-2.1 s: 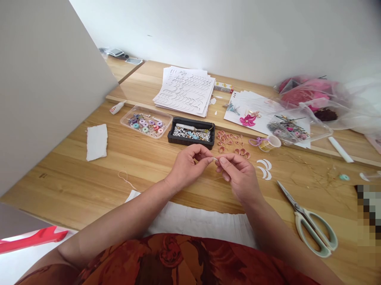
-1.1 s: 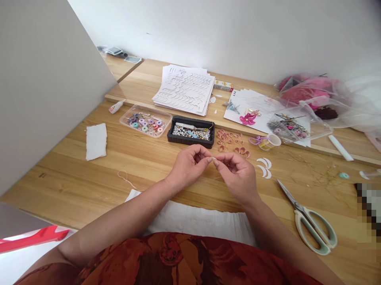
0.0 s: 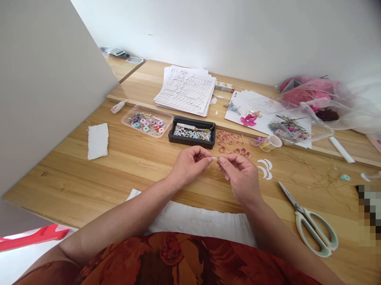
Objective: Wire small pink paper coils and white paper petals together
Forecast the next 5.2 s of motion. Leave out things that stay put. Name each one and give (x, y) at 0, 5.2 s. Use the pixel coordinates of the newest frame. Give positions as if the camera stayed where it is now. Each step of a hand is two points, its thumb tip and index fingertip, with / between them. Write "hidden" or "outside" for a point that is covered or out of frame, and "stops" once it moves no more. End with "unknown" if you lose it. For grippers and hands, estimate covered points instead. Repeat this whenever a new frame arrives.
white crescent paper petal: (215, 158) (105, 170)
thin wire with pink thread: (217, 159) (110, 162)
left hand: (216, 158)/(211, 159) (92, 158)/(107, 158)
right hand: (219, 158)/(219, 160) (224, 169)/(211, 157)

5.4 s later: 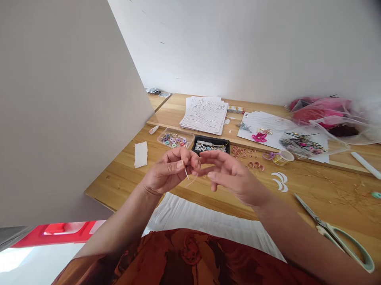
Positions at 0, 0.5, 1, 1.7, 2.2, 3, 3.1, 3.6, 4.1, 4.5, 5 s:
white crescent paper petal: (186, 172) (206, 162) (208, 157) (219, 170) stops
thin wire with pink thread: (192, 176) (210, 154) (214, 157) (222, 168) (222, 170) (223, 170) (223, 170) (224, 170) stops
left hand: (187, 165)/(182, 166) (208, 155)/(206, 156) (211, 149)/(207, 151) (225, 167)/(222, 168) (223, 167)/(221, 168) (226, 169)/(223, 170) (226, 169)/(223, 170) (223, 161)/(225, 170) (226, 170)/(223, 171) (225, 172)/(222, 172) (223, 170)/(221, 171)
right hand: (208, 172)/(203, 156) (225, 163)/(224, 150) (220, 163)/(221, 165) (226, 169)/(222, 167) (227, 169)/(222, 168) (225, 169)/(225, 170) (226, 170)/(226, 171) (224, 169)/(227, 173) (224, 170)/(228, 174) (223, 171)/(227, 175) (235, 171)/(230, 166)

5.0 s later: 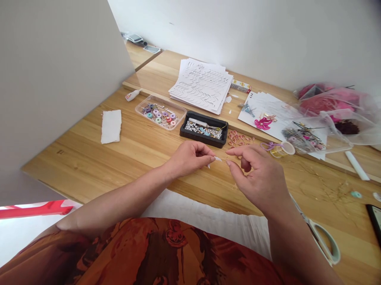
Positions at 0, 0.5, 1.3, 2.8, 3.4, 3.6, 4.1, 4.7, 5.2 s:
white crescent paper petal: (215, 158) (217, 162) (215, 155) (217, 161) (213, 149) (215, 159) (218, 165) (214, 148) (221, 163)
thin wire with pink thread: (222, 160) (223, 160) (223, 153) (222, 158) (211, 156) (215, 161) (219, 161) (213, 154) (221, 159)
left hand: (217, 158)/(214, 159) (219, 163)/(216, 163) (218, 156)/(214, 156) (215, 159)/(214, 161) (210, 150)/(210, 152) (209, 158)/(212, 161) (215, 163)/(215, 166) (216, 147)/(212, 150) (216, 162)/(218, 166)
right hand: (233, 161)/(228, 155) (228, 156)/(225, 156) (227, 151)/(226, 153) (229, 156)/(226, 158) (215, 164)/(211, 166) (221, 161)/(217, 165) (223, 158)/(222, 160) (214, 159)/(215, 161) (225, 157)/(223, 160)

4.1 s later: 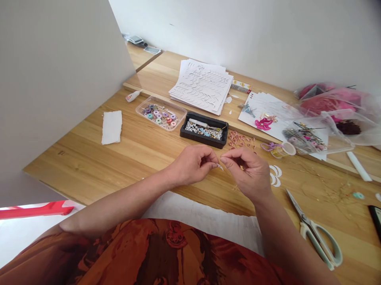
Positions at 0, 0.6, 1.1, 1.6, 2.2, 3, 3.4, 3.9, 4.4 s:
white crescent paper petal: (218, 165) (215, 149) (221, 164) (213, 150) (219, 155) (220, 162) (213, 147) (219, 159) (214, 150)
thin wire with pink thread: (220, 162) (214, 155) (221, 160) (212, 157) (223, 157) (222, 159) (214, 154) (224, 158) (216, 154)
left hand: (215, 163)/(216, 167) (216, 148)/(212, 151) (216, 163)/(218, 166) (212, 150)/(211, 152) (220, 156)/(215, 157) (218, 160)/(217, 162) (214, 147)/(209, 150) (220, 159)/(217, 159) (216, 150)/(211, 152)
right hand: (223, 158)/(223, 161) (214, 159)/(215, 162) (225, 158)/(224, 161) (215, 165)/(212, 167) (222, 155)/(223, 157) (224, 156)/(223, 158) (216, 161)/(216, 163) (225, 155)/(226, 158) (218, 161)/(216, 161)

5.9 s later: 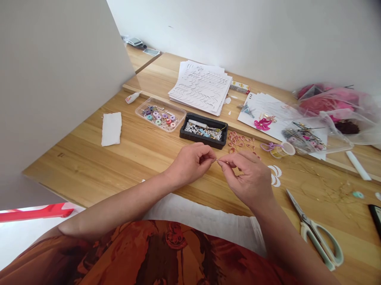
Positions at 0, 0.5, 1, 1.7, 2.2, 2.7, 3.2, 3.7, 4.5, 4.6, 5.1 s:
white crescent paper petal: (216, 159) (221, 168) (220, 166) (215, 164) (216, 163) (214, 158) stops
thin wire with pink thread: (217, 160) (224, 166) (225, 166) (218, 164) (227, 163) (224, 155) (221, 154) (222, 153) (221, 153) (221, 154) (218, 155)
left hand: (210, 160)/(215, 162) (222, 169)/(219, 168) (220, 166)/(218, 165) (216, 165)/(217, 166) (221, 164)/(216, 163) (220, 157)/(212, 157) (221, 155)/(217, 155) (218, 154)/(212, 156) (215, 153)/(212, 155) (216, 154)/(211, 156) (217, 156)/(211, 157)
right hand: (224, 161)/(219, 164) (223, 160)/(225, 165) (222, 158)/(225, 164) (218, 161)/(218, 164) (220, 160)/(222, 162) (217, 155)/(217, 157) (218, 154)/(218, 156) stops

